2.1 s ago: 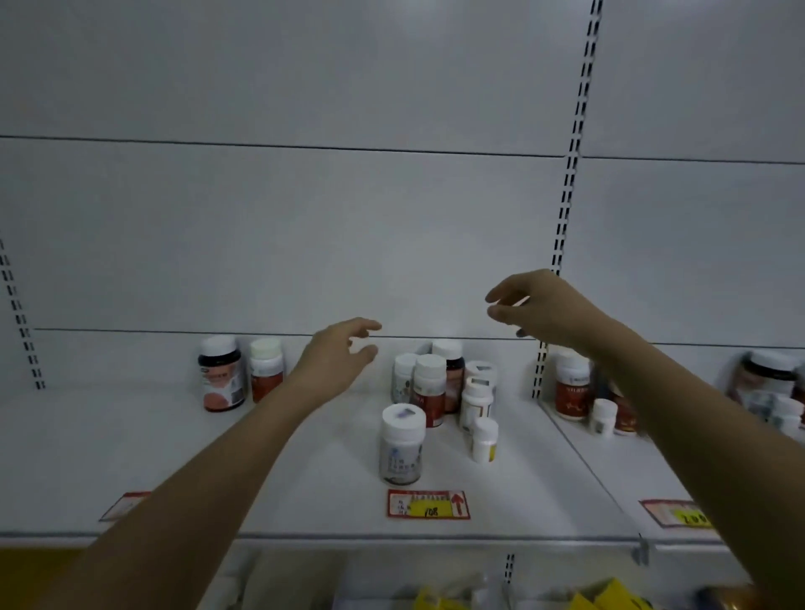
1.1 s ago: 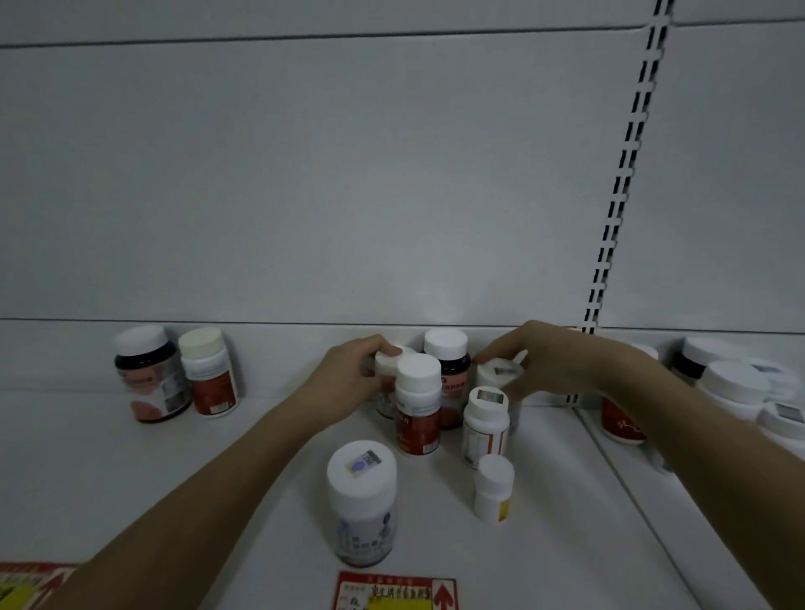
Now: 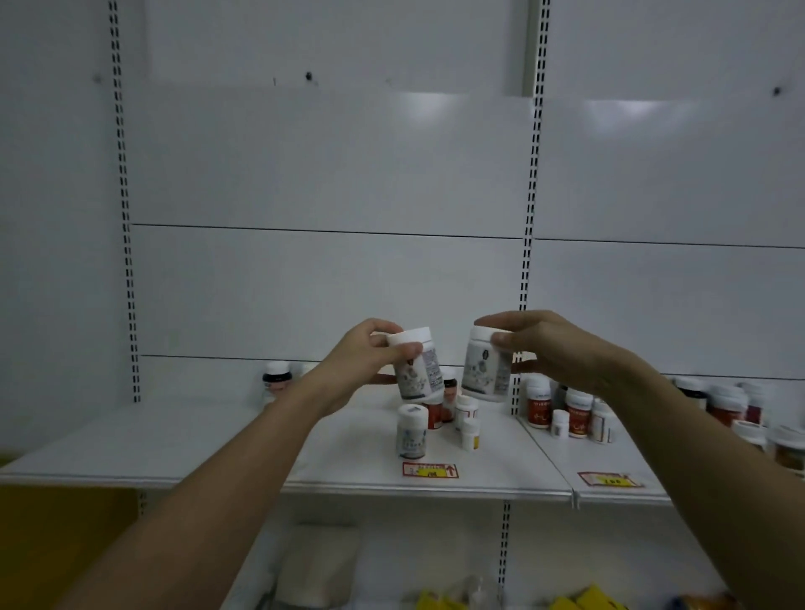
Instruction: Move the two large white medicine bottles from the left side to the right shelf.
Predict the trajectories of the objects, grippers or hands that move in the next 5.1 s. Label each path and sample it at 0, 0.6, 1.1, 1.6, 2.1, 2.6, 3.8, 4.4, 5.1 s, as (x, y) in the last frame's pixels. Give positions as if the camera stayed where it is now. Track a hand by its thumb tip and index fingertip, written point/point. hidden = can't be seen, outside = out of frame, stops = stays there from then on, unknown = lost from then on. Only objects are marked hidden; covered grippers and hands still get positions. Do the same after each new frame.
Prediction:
large white medicine bottle: (416, 363) (488, 456) (515, 459) (437, 404) (376, 395) (384, 395) (398, 384) (410, 383) (437, 360)
large white medicine bottle: (487, 363) (598, 447) (633, 459) (550, 410) (456, 410) (448, 419) (456, 403) (443, 432) (442, 434)
left hand: (416, 345)/(405, 335) (495, 402)/(487, 407) (515, 419)/(508, 409) (437, 380)/(423, 364) (377, 381)/(376, 365) (383, 382)/(384, 369) (397, 368)/(396, 355) (411, 365)/(407, 353) (440, 359)/(431, 344)
right hand: (494, 341)/(474, 330) (570, 403)/(565, 405) (634, 423)/(611, 401) (567, 379)/(547, 359) (460, 390)/(455, 380) (453, 409)/(444, 392) (453, 388)/(454, 378) (439, 421)/(443, 404) (445, 367)/(444, 347)

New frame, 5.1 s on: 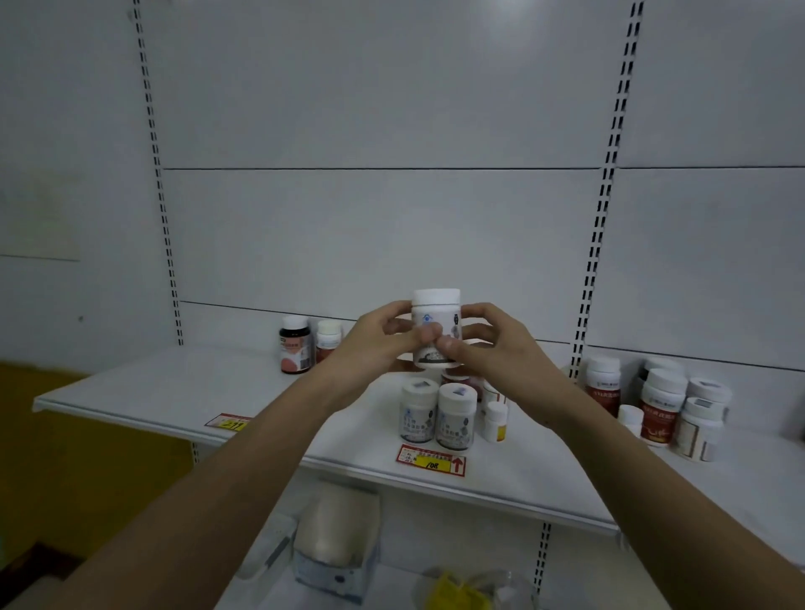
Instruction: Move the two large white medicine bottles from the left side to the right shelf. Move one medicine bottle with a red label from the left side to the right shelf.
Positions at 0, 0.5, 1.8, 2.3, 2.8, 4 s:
large white medicine bottle: (436, 327) (385, 349) (421, 379) stops
left hand: (436, 327)/(433, 306) (392, 359)/(381, 337) (387, 381)/(394, 355) (283, 368)/(284, 363) (152, 395)/(164, 388) (295, 323)/(293, 311)
right hand: (439, 338)/(447, 310) (532, 415)/(534, 410) (521, 402)/(522, 401) (334, 351)/(346, 371) (217, 407)/(234, 419) (315, 325)/(335, 319)

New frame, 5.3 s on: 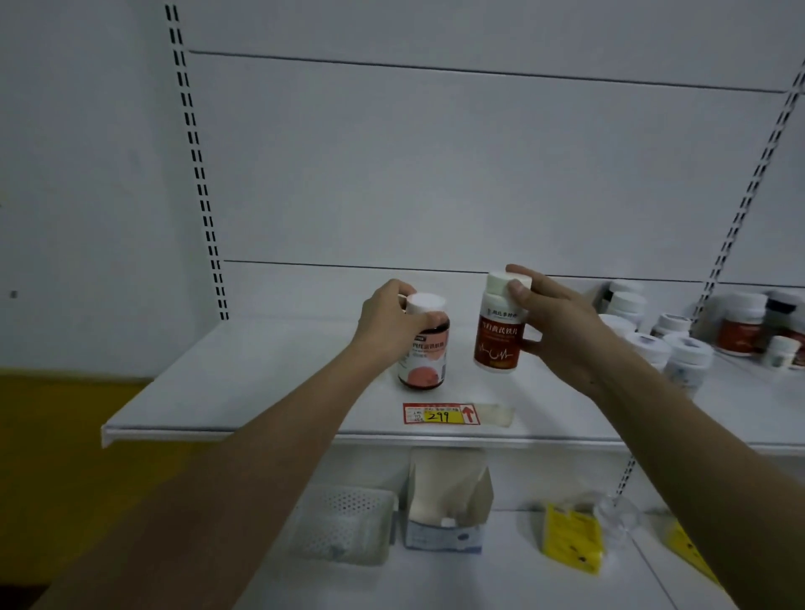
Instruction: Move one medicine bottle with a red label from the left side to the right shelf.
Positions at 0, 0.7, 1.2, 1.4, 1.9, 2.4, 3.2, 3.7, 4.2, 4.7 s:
white bottle with red label: (501, 322) (498, 309) (532, 358) (632, 370) outside outside outside outside outside outside
left hand: (443, 312)/(417, 294) (489, 288)/(459, 242) (558, 404)/(520, 327) (668, 425)/(613, 338) outside outside outside/(776, 378) outside/(775, 372) outside/(775, 377) outside
right hand: (510, 288)/(505, 270) (514, 270)/(503, 253) (550, 300)/(546, 273) (661, 320)/(644, 292) outside outside outside outside outside outside

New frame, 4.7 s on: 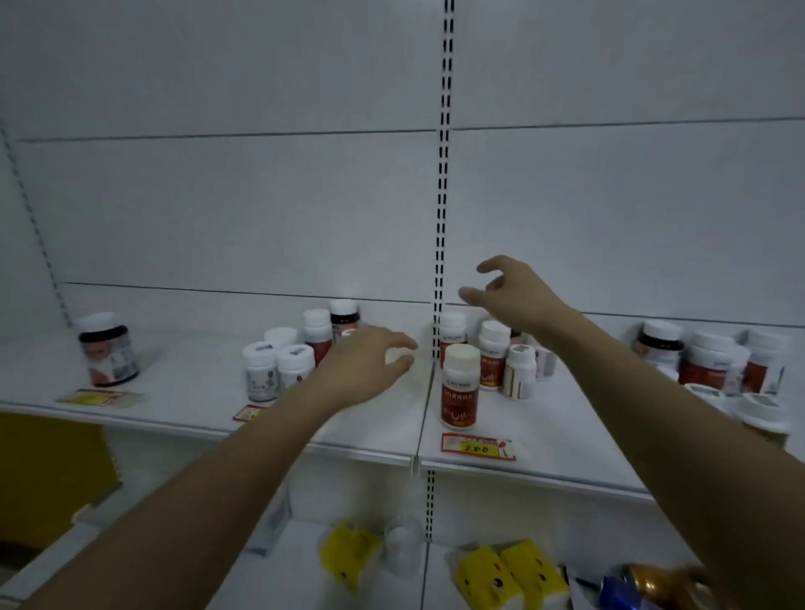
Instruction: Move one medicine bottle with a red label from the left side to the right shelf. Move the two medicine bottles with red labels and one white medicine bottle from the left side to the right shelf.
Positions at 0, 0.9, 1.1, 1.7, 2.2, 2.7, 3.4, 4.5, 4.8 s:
white bottle with red label: (317, 333) (317, 333) (317, 335) (374, 285) (405, 308) (399, 277) (420, 341) (501, 392) (500, 392)
white bottle with orange and green label: (353, 350) (353, 350) (353, 350) (353, 350) (355, 344) (346, 275) (341, 340) (430, 377) (427, 373)
left hand: (412, 356)/(417, 348) (311, 311)/(316, 293) (301, 310)/(318, 298) (340, 310)/(348, 307) (361, 337)/(362, 323) (347, 250)/(354, 239) (343, 305)/(357, 286) (436, 354)/(431, 326) (433, 348)/(427, 321)
right hand: (457, 290)/(476, 268) (317, 295)/(324, 292) (302, 320)/(316, 306) (364, 263)/(367, 251) (400, 285)/(398, 269) (402, 243)/(391, 227) (403, 269)/(400, 266) (498, 365)/(501, 348) (497, 362)/(504, 335)

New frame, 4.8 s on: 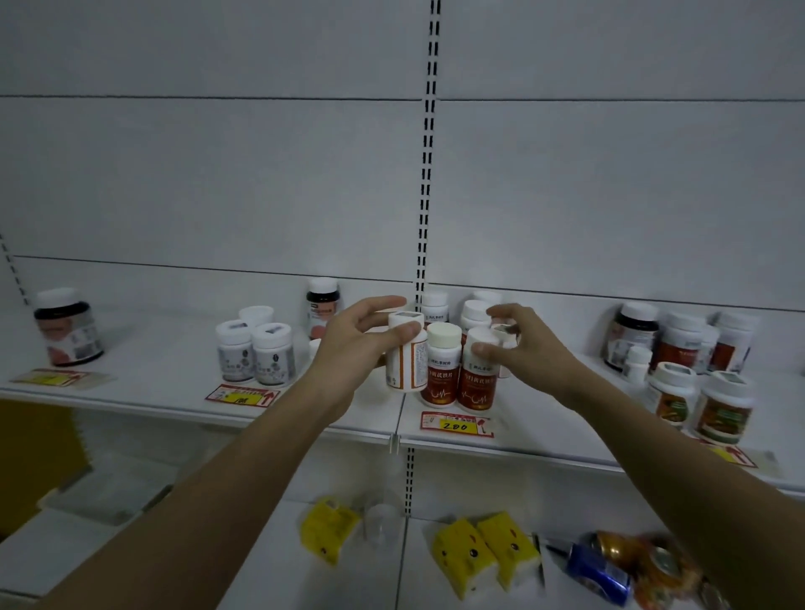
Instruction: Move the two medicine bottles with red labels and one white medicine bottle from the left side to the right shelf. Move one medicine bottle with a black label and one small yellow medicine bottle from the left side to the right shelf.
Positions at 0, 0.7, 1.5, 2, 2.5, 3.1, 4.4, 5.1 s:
white bottle with orange and green label: (406, 351) (419, 363) outside outside outside (766, 411) outside hidden
left hand: (413, 325)/(407, 297) (416, 404)/(424, 333) outside outside (643, 402)/(628, 383) (629, 408)/(606, 390) (535, 444)/(503, 428) (241, 342)/(248, 331)
right hand: (477, 340)/(485, 313) (448, 372)/(439, 329) outside outside outside (772, 394)/(763, 376) (642, 401)/(652, 424) (336, 353)/(347, 358)

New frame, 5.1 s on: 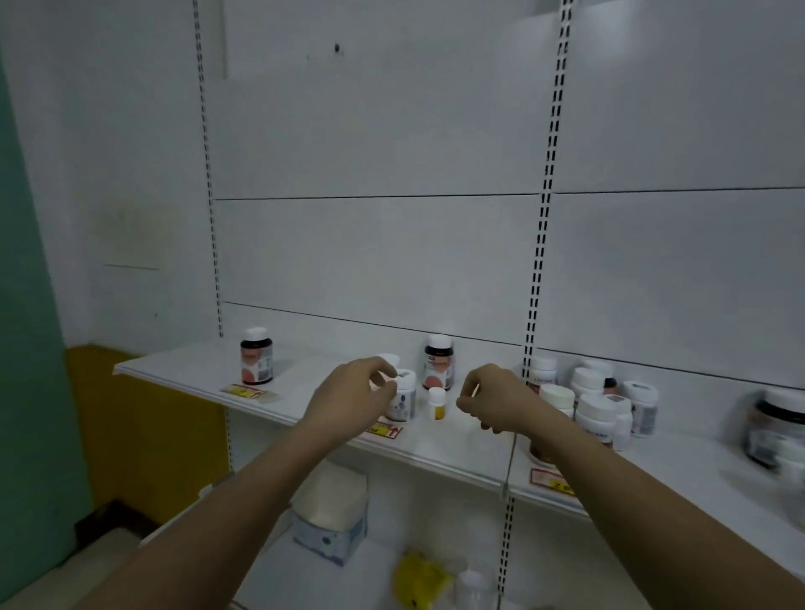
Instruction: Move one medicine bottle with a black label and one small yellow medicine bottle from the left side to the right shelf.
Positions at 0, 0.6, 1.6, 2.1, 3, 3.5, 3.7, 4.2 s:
dark bottle with pink label and white cap: (438, 363) (438, 363) (368, 297) (273, 316) (272, 359) stops
small white bottle with yellow label: (436, 404) (439, 401) (385, 302) (307, 339) (310, 376) (307, 367) (296, 350) (335, 370)
left hand: (395, 379)/(397, 372) (431, 340)/(429, 325) (365, 277)/(367, 270) (272, 299)/(277, 287) (274, 343)/(286, 330) (267, 310)/(278, 302) (276, 340)/(285, 330) (330, 386)/(343, 376)
right hand: (461, 398)/(468, 405) (430, 398)/(437, 385) (385, 296)/(391, 293) (307, 330)/(315, 327) (304, 373)/(314, 370) (305, 359)/(312, 356) (292, 341)/(304, 340) (328, 349)/(340, 348)

